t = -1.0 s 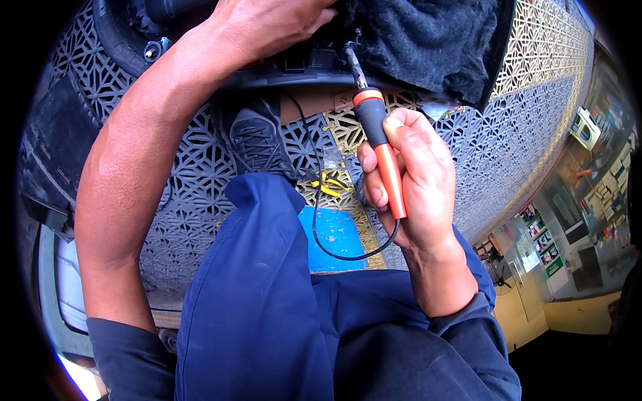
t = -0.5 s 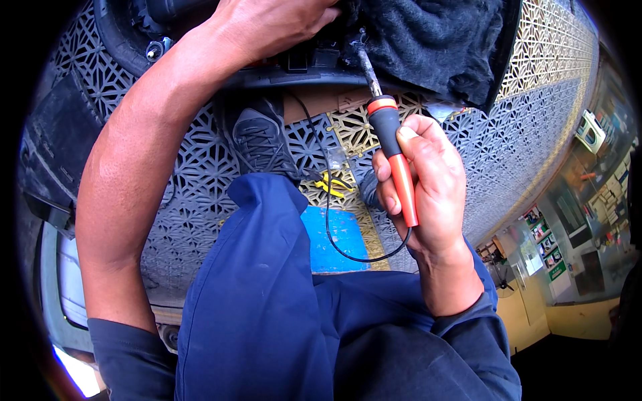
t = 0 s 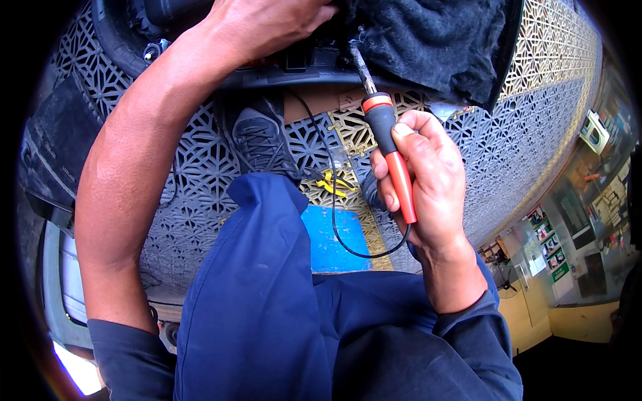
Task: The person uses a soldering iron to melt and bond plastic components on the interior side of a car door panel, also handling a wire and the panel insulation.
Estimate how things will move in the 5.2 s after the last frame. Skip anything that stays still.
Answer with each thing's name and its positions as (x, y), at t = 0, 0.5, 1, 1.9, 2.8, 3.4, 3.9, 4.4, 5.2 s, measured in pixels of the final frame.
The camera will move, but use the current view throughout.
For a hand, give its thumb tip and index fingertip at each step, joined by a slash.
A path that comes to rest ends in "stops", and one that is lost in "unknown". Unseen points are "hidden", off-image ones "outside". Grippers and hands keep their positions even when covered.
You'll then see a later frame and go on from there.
orange and black soldering iron: (388, 131) (390, 130) (436, 134) (505, 163) (405, 161) (418, 120) (464, 170) stops
left hand: (330, 6)/outside (324, 3)/outside (325, 63)/(337, 26) (324, 41)/(324, 16) (267, 88)/(271, 86) (326, 398)/outside (350, 381)/(300, 363) outside unknown

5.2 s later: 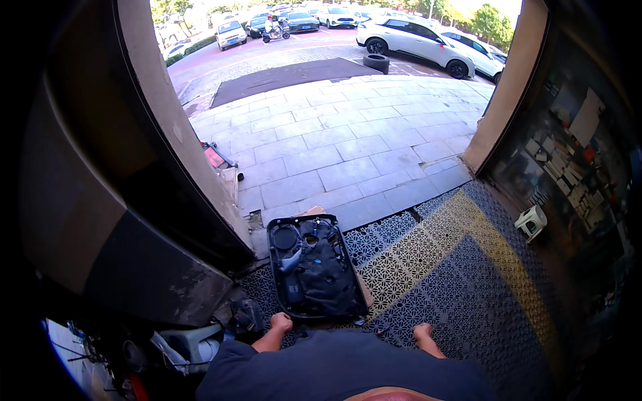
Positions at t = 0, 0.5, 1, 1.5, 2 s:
left hand: (290, 323)/(291, 320) (284, 333)/(285, 332) (284, 332)/(287, 331) (287, 344)/(289, 346) (294, 339)/(293, 343)
right hand: (416, 329)/(416, 328) (415, 338)/(414, 339) (411, 339)/(411, 341) (402, 353)/(399, 354) (359, 343)/(359, 347)

